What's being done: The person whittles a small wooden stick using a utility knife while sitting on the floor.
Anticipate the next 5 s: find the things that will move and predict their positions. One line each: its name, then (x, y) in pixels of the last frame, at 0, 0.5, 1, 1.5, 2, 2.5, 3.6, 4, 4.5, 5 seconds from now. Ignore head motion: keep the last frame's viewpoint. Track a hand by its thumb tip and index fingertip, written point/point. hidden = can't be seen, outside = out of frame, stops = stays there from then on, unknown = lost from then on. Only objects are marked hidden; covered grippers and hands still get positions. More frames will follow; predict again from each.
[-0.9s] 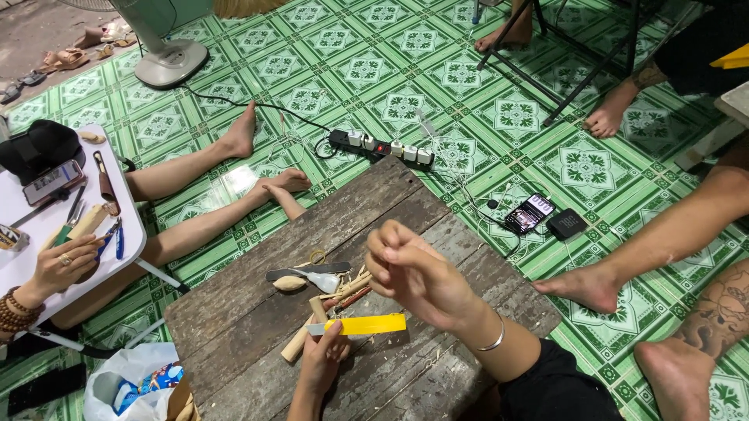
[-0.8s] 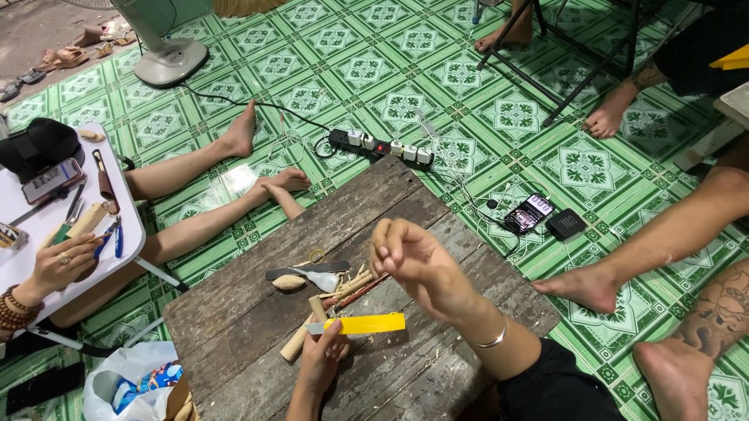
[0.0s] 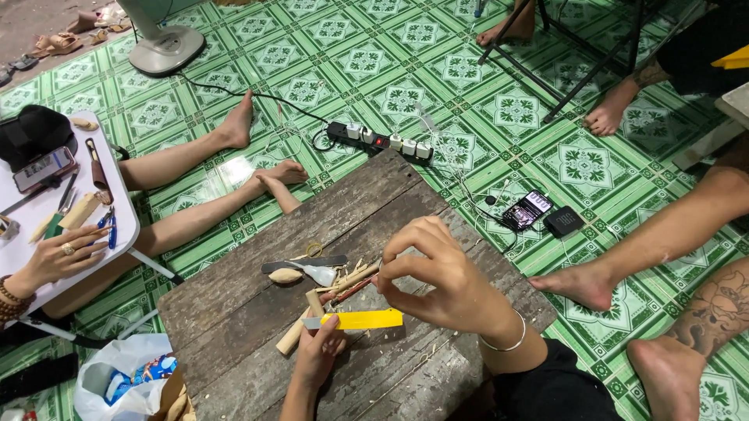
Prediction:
right hand: (377, 290)/(384, 288) (383, 278)/(382, 256) (413, 208)/(418, 198) (395, 181)/(395, 171) (397, 190)/(400, 188) (392, 195)/(397, 198) (393, 194)/(391, 192) (392, 196)/(391, 194) (385, 195)/(388, 196) (379, 201)/(385, 203)

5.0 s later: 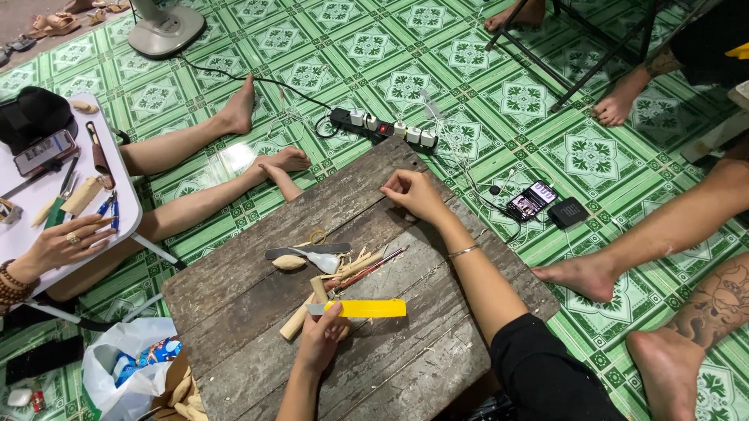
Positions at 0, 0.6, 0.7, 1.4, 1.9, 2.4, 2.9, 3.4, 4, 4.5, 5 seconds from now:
yellow utility knife: (362, 309) (363, 307) (362, 308) (362, 306) (348, 305) (359, 289) stops
left hand: (338, 306)/(338, 281) (339, 306)/(339, 280) (339, 305)/(339, 281) (339, 304)/(339, 279) (329, 302)/(328, 277) (348, 296)/(313, 272) (352, 302)/(332, 274) (346, 294)/(327, 274) (354, 301)/(328, 271) stops
right hand: (384, 191)/(390, 193) (382, 195)/(389, 194) (384, 197)/(387, 195) (382, 200)/(387, 200) (366, 320)/(356, 289) (368, 298)/(356, 280) (369, 300)/(352, 280) (368, 301)/(353, 278) (369, 299)/(356, 280) stops

